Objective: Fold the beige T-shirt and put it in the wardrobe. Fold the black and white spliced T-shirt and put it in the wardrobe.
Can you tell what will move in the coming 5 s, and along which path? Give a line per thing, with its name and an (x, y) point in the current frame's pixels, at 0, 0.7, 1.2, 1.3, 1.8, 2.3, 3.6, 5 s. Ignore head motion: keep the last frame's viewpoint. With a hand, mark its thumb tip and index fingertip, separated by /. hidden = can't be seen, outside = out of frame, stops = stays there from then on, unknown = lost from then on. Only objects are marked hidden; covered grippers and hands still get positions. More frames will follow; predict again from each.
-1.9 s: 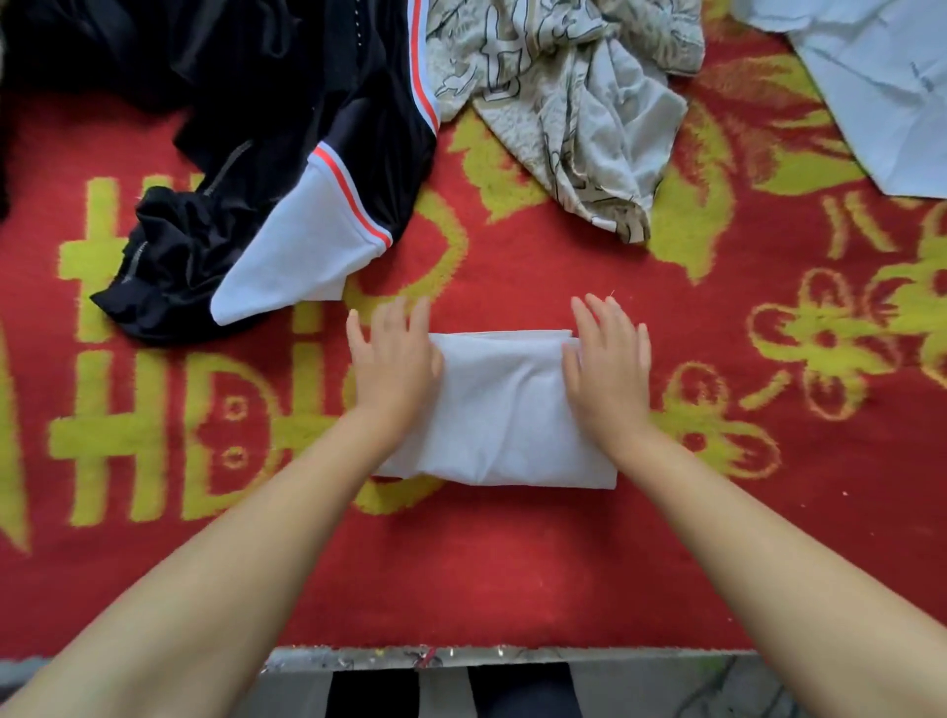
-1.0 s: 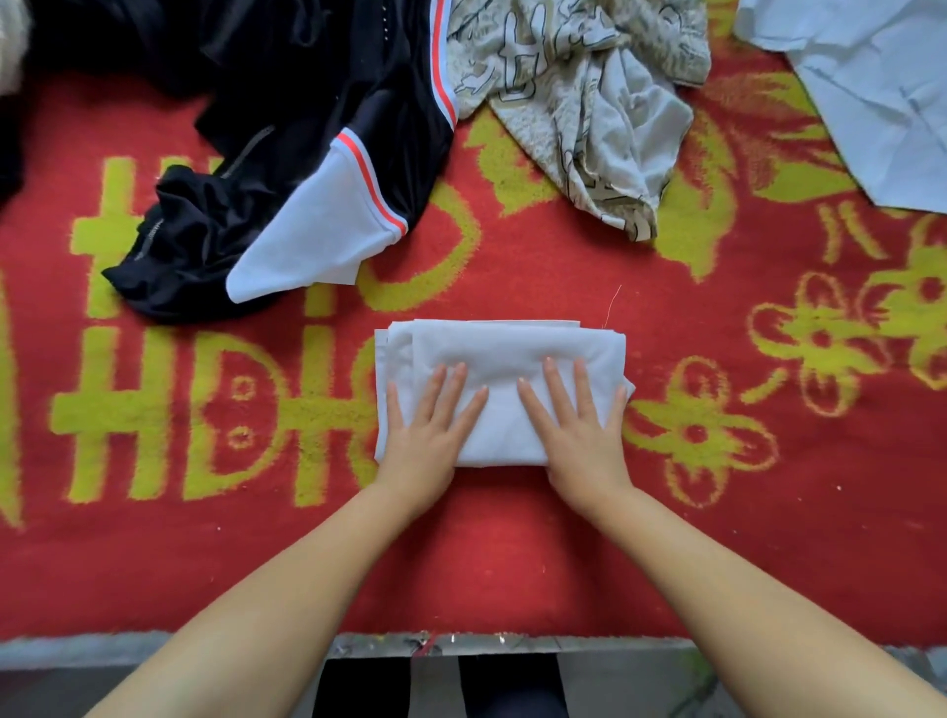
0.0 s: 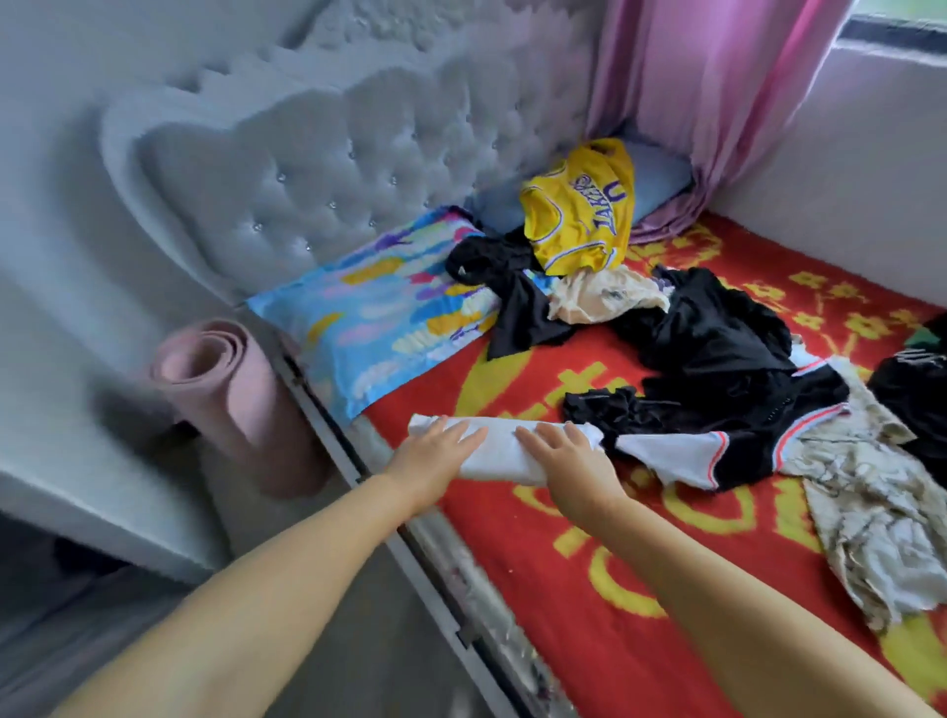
folded off-white T-shirt: (500, 450) outside outside outside outside outside outside hidden
left hand: (434, 453)/(483, 419) outside outside outside outside outside outside outside
right hand: (556, 473)/(520, 423) outside outside outside outside outside outside outside/(21, 627)

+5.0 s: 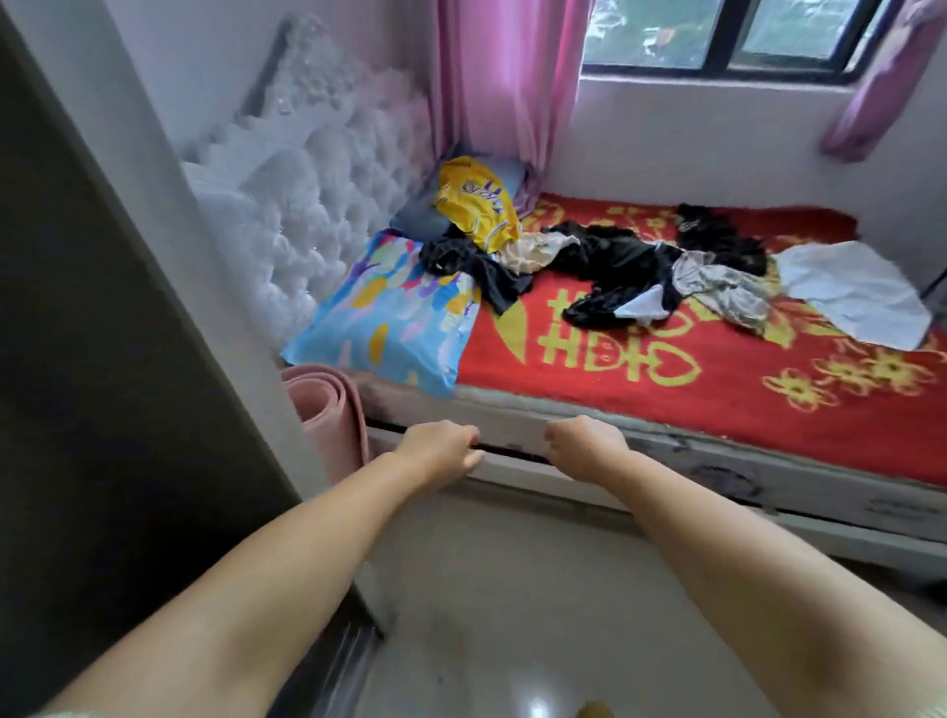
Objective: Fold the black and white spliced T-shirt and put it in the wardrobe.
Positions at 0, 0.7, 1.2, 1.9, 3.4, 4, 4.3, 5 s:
black jersey T-shirt with white sleeves: (629, 292) (629, 292) (629, 292) (629, 292) (813, 214) (747, 197) (740, 185) (752, 201)
left hand: (482, 448)/(473, 440) (654, 329)/(643, 329) (644, 281)/(635, 285) (620, 322)/(625, 308) (817, 133)/(818, 140) (823, 63)/(825, 68) (778, 49)/(780, 51) (720, 74)/(714, 83)
right hand: (549, 439)/(553, 445) (727, 341)/(726, 350) (712, 288)/(711, 295) (667, 310)/(672, 316) (865, 105)/(848, 107) (786, 133)/(777, 140) (806, 153)/(810, 155) (860, 100)/(842, 108)

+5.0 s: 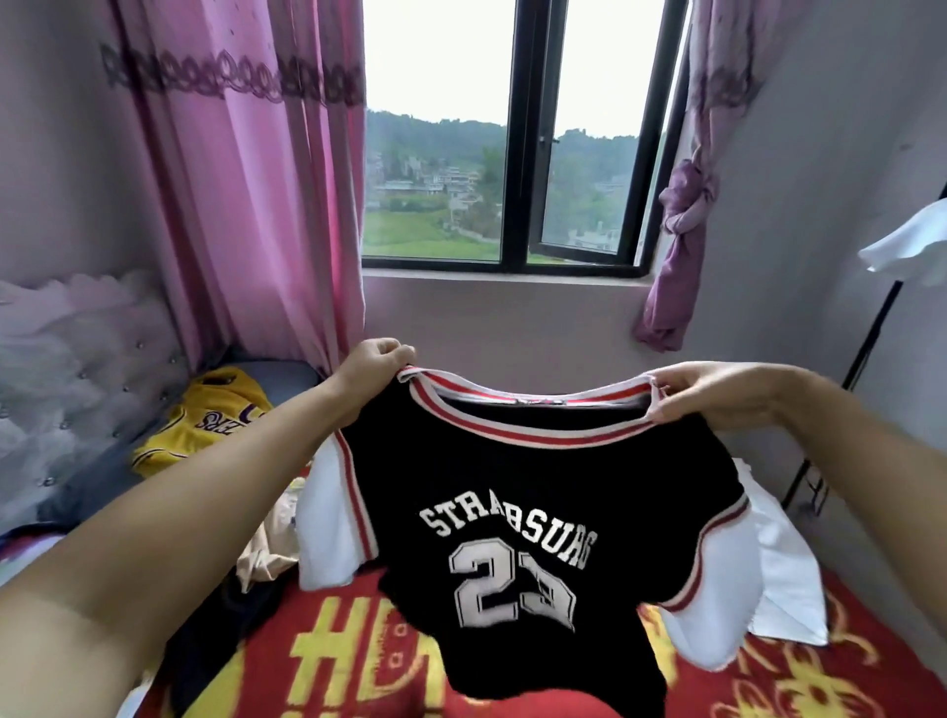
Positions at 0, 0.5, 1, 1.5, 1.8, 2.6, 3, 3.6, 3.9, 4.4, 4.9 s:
black jersey T-shirt with white sleeves: (525, 555) (535, 563) (531, 525) (511, 528) (479, 500) (457, 516) (460, 525) (488, 517) (477, 703) outside outside
left hand: (418, 350)/(406, 369) (436, 380)/(435, 396) (527, 359)/(542, 372) (523, 374)/(523, 374) (524, 350)/(518, 360) (421, 379)/(417, 378) (421, 383)/(415, 385) (434, 515)/(433, 519) outside outside outside
right hand: (640, 422)/(618, 413) (641, 369)/(659, 397) (502, 352)/(514, 384) (562, 372)/(527, 360) (572, 465)/(560, 469) (607, 493)/(604, 500) (621, 448)/(623, 460) (634, 511)/(617, 512) outside outside outside

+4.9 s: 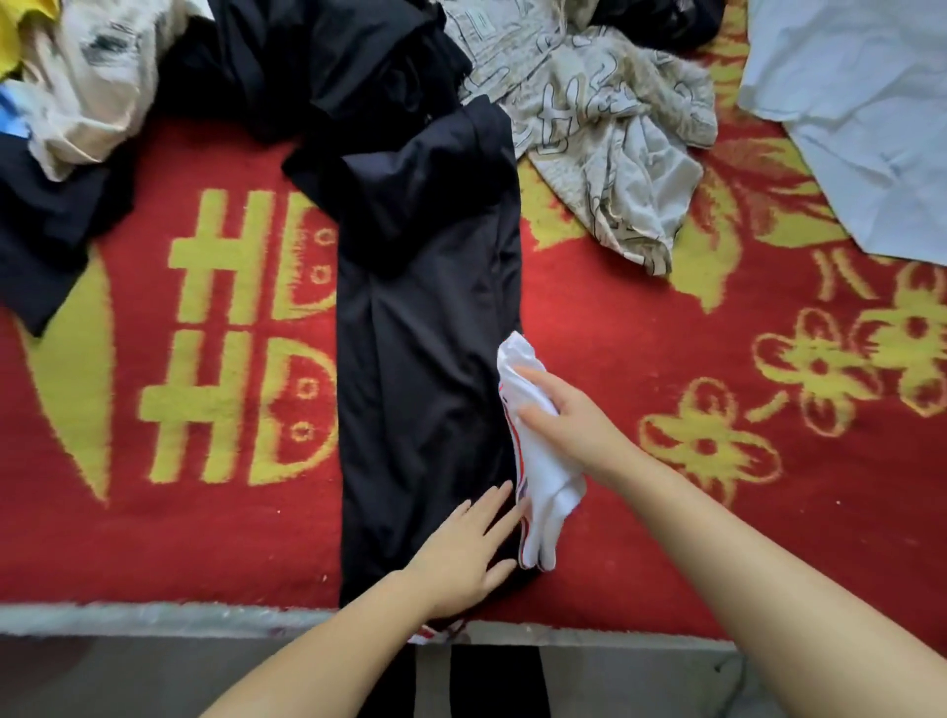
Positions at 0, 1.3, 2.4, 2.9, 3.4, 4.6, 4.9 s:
black jersey T-shirt with white sleeves: (432, 370) (431, 355) (435, 343) (434, 419) (445, 410) (444, 388) (445, 386)
left hand: (511, 556)/(522, 497) (353, 425)/(364, 453) (355, 495)/(400, 442) (347, 466)/(363, 474) (359, 515)/(410, 459) (382, 373)/(361, 334) (410, 466)/(418, 387)
right hand: (516, 408)/(498, 368) (504, 426)/(493, 433) (489, 486)/(441, 438) (504, 453)/(474, 449) (522, 556)/(478, 481) (506, 349)/(511, 317) (500, 472)/(467, 400)

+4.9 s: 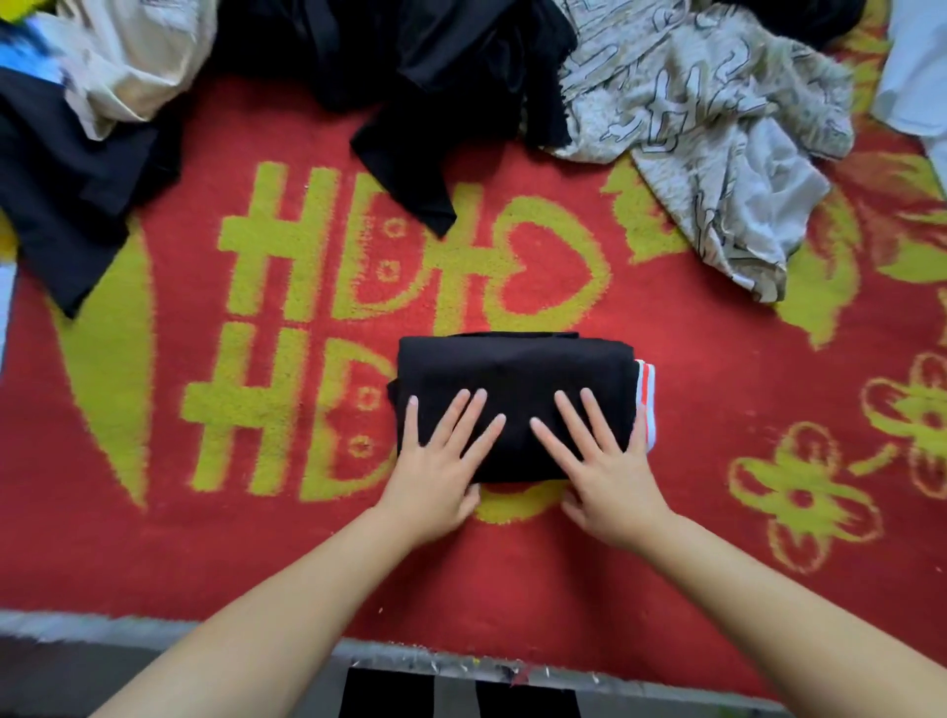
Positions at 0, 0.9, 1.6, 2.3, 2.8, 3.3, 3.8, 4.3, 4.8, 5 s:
black jersey T-shirt with white sleeves: (518, 407) (163, 491) hidden outside outside outside outside outside outside hidden
left hand: (473, 492)/(492, 409) (7, 664)/outside unknown
right hand: (573, 507)/(542, 425) (358, 435)/(172, 384) unknown

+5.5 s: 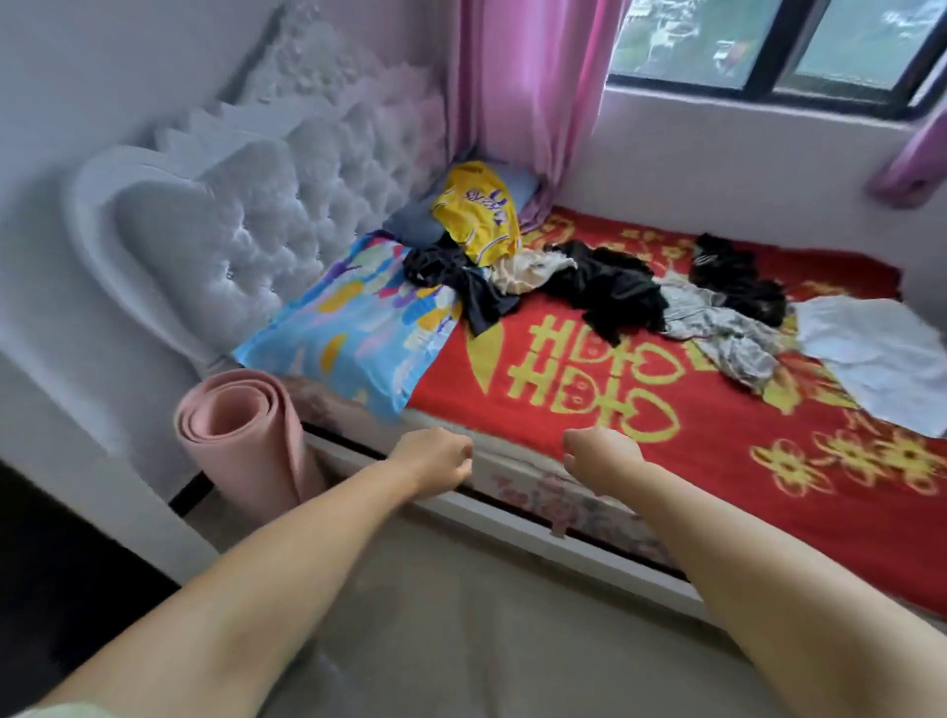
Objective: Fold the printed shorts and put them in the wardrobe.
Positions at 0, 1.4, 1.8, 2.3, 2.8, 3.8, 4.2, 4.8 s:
beige letter-print shorts: (718, 329) (718, 329) (718, 329) (716, 332) (705, 327) (711, 263) (733, 209) (775, 225)
left hand: (471, 456)/(469, 454) (710, 356)/(705, 361) (687, 383)/(685, 373) (682, 388)/(683, 378) (694, 323)/(700, 340) (714, 157)/(711, 170) (769, 97)/(761, 111) (796, 148)/(836, 133)
right hand: (573, 447)/(571, 449) (783, 385)/(774, 392) (729, 367)/(735, 353) (728, 374)/(726, 377) (709, 362)/(717, 355) (813, 162)/(815, 175) (874, 120)/(860, 139) (891, 30)/(881, 41)

